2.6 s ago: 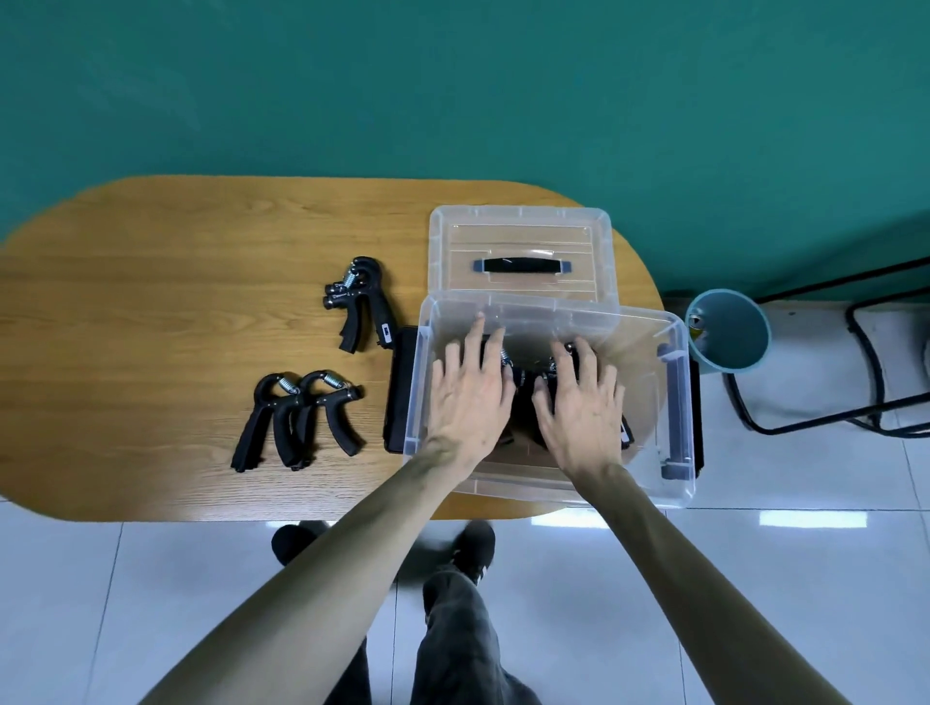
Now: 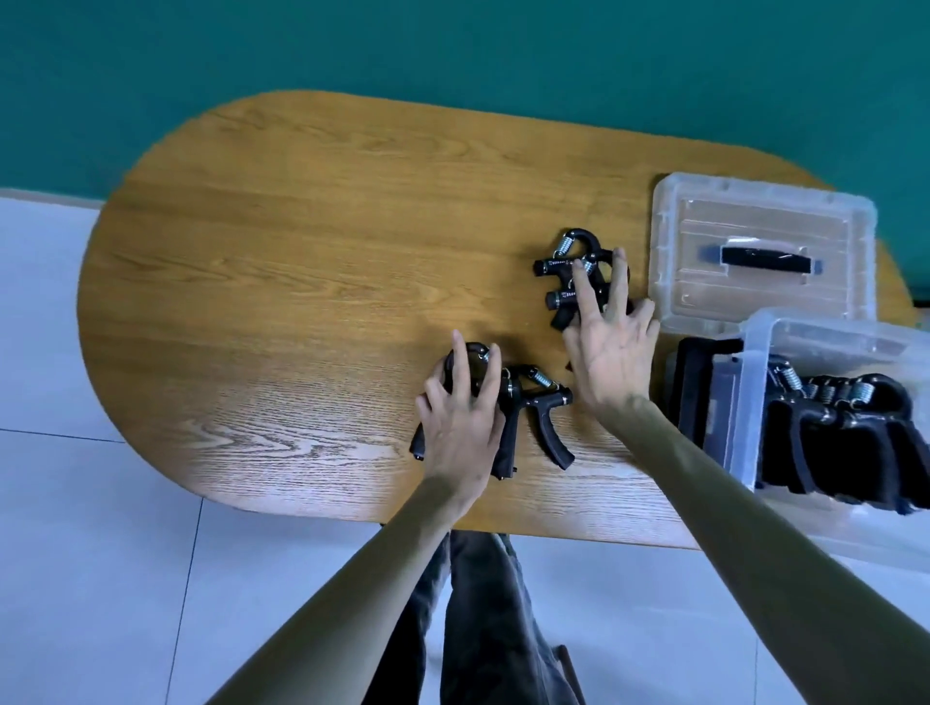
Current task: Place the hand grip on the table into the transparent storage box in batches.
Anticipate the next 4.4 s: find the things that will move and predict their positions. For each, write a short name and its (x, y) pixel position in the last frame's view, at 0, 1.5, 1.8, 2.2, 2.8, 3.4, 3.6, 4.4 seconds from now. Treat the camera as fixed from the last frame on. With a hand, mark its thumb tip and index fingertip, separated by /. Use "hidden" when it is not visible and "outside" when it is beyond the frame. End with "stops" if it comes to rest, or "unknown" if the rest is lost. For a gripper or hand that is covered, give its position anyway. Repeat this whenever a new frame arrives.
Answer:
black hand grip: (456, 403) (807, 428) (798, 419) (812, 419) stops
black hand grip: (586, 275) (909, 440) (895, 431) (907, 432) stops
black hand grip: (578, 307) (578, 307) (578, 307) (578, 307) (578, 307) (578, 307) (578, 307) (575, 270)
left hand: (492, 399)/(488, 344) (825, 436)/(838, 373) (825, 425)/(834, 364) (860, 423)/(844, 359) (686, 360)/(656, 298) (552, 379)/(517, 332) (565, 394)/(524, 347) (552, 431)/(526, 370)
right hand: (585, 321)/(587, 258) (910, 465)/(924, 403) (893, 454)/(902, 395) (911, 436)/(921, 384) (806, 373)/(804, 316) (620, 326)/(630, 271) (587, 308)/(599, 256) (565, 286)/(564, 229)

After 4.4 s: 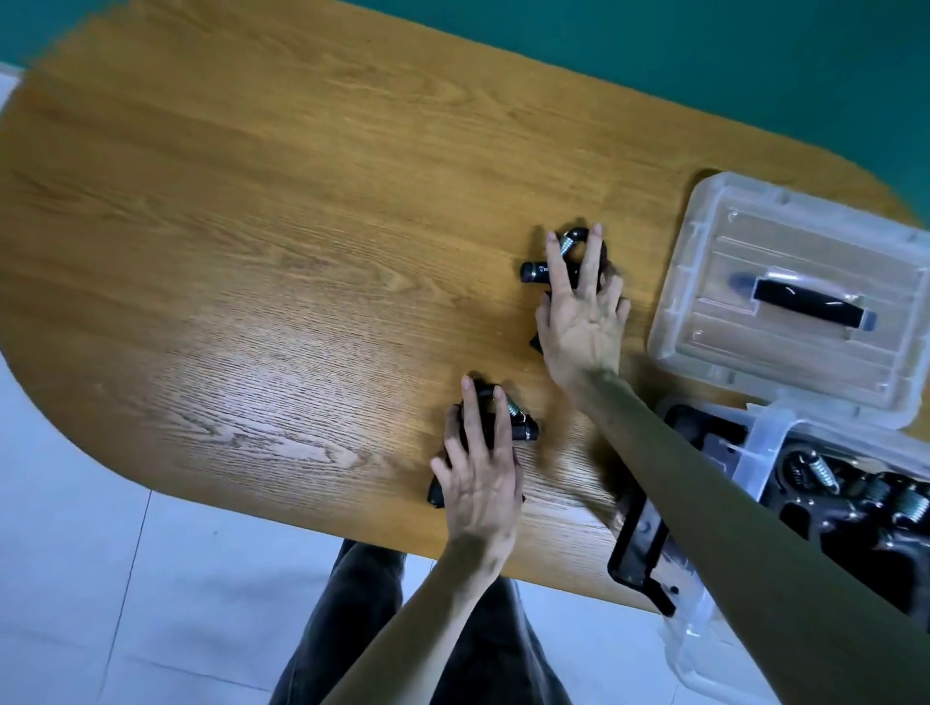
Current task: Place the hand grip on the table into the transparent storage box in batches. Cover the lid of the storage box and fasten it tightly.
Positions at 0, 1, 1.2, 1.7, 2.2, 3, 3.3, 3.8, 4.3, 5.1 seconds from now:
black hand grip: (484, 436) (471, 394) (552, 430) (807, 557) (770, 511) (759, 508) stops
black hand grip: (570, 281) (648, 370) (795, 431) outside (900, 548) (875, 543) stops
clear box lid with black handle: (804, 301) (804, 301) (804, 301) (804, 301) (804, 301) (804, 301) (804, 301) (804, 301) (807, 303) outside
left hand: (504, 464)/(486, 392) (510, 419)/(490, 323) (608, 468)/(603, 345) (913, 637)/outside (858, 558)/(885, 477) outside outside (827, 301)/(807, 224) (782, 277)/(759, 211) outside
right hand: (552, 300)/(562, 231) (622, 415)/(665, 304) (767, 500)/(876, 374) outside outside outside outside outside (906, 313)/(921, 264) outside

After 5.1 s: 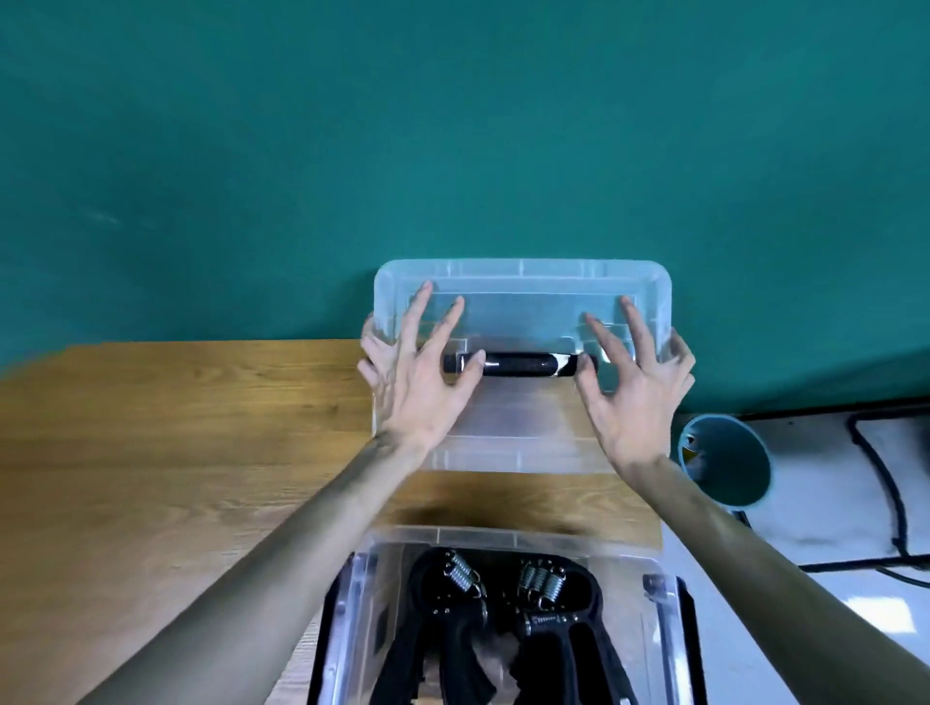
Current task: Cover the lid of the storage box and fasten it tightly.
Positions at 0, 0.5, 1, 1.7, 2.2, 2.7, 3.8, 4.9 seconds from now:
clear box lid with black handle: (520, 365) (540, 496) (513, 655) (514, 677) stops
left hand: (480, 353)/(458, 301) (508, 495)/(467, 418) (488, 661)/(441, 571) (437, 669)/(401, 583) (421, 685)/(381, 596) (410, 695)/(381, 598) (420, 691)/(393, 611) outside/(392, 622)
right hand: (584, 354)/(590, 320) (621, 490)/(633, 442) (589, 650)/(605, 591) (613, 688)/(635, 611) (633, 687)/(687, 622) (640, 687)/(673, 628) (607, 697)/(640, 635) outside/(629, 674)

